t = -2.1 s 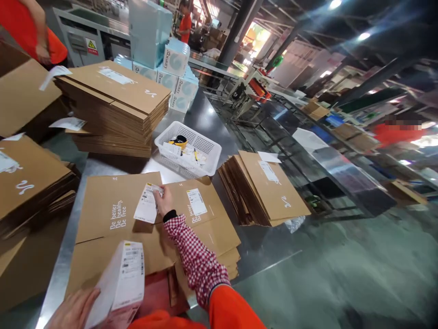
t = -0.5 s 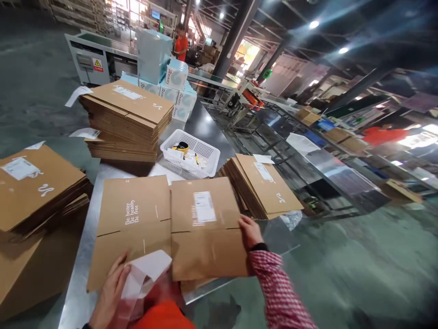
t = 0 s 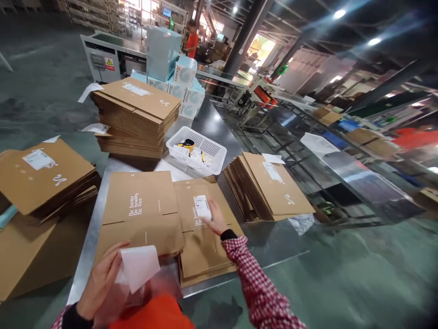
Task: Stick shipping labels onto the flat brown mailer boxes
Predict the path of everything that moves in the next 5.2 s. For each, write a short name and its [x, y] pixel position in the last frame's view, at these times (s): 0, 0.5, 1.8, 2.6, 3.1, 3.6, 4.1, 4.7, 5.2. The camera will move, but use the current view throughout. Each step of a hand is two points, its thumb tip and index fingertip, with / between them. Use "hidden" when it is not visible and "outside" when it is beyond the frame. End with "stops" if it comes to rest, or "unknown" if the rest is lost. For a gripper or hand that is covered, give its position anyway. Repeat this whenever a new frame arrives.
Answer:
strip of shipping labels on backing paper: [137, 272] [136, 273] [134, 271] [141, 272] [135, 272] [132, 271] [130, 271] [133, 268] [125, 270]
white shipping label: hidden [131, 252] [143, 197] [205, 215] stops
white shipping label: hidden hidden hidden hidden hidden [130, 248] [131, 245] [142, 199] [144, 200]
flat brown mailer box: [139, 218] [139, 218] [139, 218] [151, 221] [209, 231] stops
left hand: [123, 255]/[128, 247] [120, 257]/[115, 237] [122, 254]/[127, 251] [125, 258]/[129, 256] [114, 253]/[121, 241] [120, 253]/[116, 236] [122, 236]/[119, 232] [118, 256]/[122, 248] [108, 255]/[112, 254]
right hand: [201, 225]/[203, 206] [134, 259]/[137, 233] [144, 197]/[149, 180] [185, 207]/[186, 204] [224, 215]/[225, 207] [133, 258]/[135, 231] [136, 225]/[136, 228] [144, 196]/[147, 183] [163, 197]/[167, 190]

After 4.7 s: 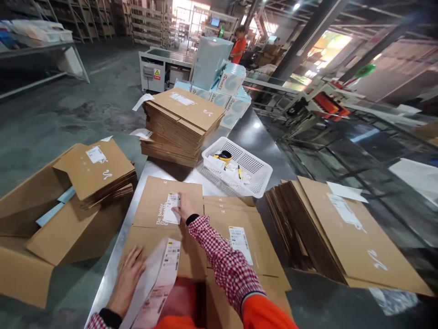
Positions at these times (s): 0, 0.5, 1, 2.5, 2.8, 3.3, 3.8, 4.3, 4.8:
strip of shipping labels on backing paper: [156, 283] [148, 282] [154, 295] [139, 282] [145, 280] [145, 273] [133, 277] [124, 300] [139, 287]
white shipping label: [172, 208] [174, 210] hidden [242, 240] stops
white shipping label: hidden hidden hidden [139, 266] [144, 263] [143, 259] [130, 259] [124, 278] [139, 269]
flat brown mailer box: [166, 230] [168, 230] hidden [241, 264] [247, 265] stops
left hand: [144, 264]/[147, 256] [135, 260]/[139, 259] [140, 269]/[145, 259] [136, 252]/[135, 245] [141, 246]/[140, 246] [138, 241]/[139, 240] [125, 240]/[125, 233] [121, 252]/[121, 238] [141, 251]/[139, 255]
right hand: [175, 207]/[179, 194] [193, 212]/[198, 205] unknown

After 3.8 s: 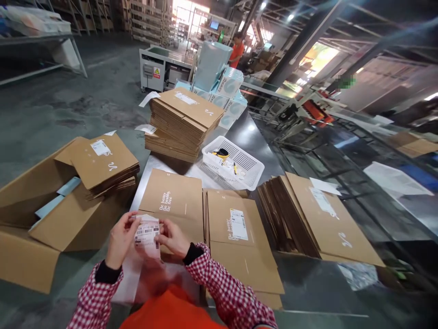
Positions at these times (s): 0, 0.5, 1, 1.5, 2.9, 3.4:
strip of shipping labels on backing paper: [147, 249] [144, 263] [153, 256] [155, 251] [154, 258] [150, 250]
white shipping label: [146, 231] [146, 242] [155, 239] [178, 194] hidden [244, 225]
flat brown mailer box: [170, 215] [170, 215] [170, 215] [170, 215] hidden [246, 246]
left hand: [140, 217]/[138, 213] [140, 224]/[137, 216] [154, 227]/[151, 232] [151, 240]/[150, 245] [147, 236]/[149, 234] [137, 224]/[138, 219]
right hand: [154, 239]/[154, 224] [150, 242]/[154, 217] [161, 227]/[161, 229] [183, 191]/[186, 185] unknown

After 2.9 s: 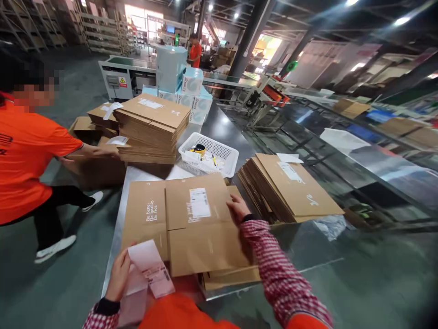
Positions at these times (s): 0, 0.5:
strip of shipping labels on backing paper: [145, 270] [138, 263]
left hand: [134, 249]/[137, 247] [118, 240]/[121, 236]

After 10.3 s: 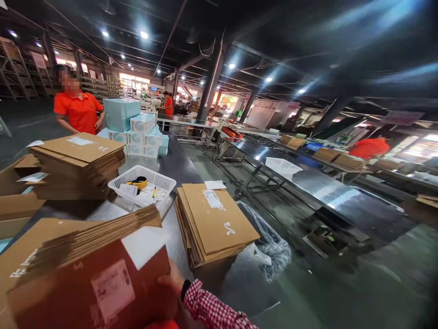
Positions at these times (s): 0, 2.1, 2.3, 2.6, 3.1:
stack of labeled flat brown mailer boxes: hidden hidden hidden [219, 217] [229, 217]

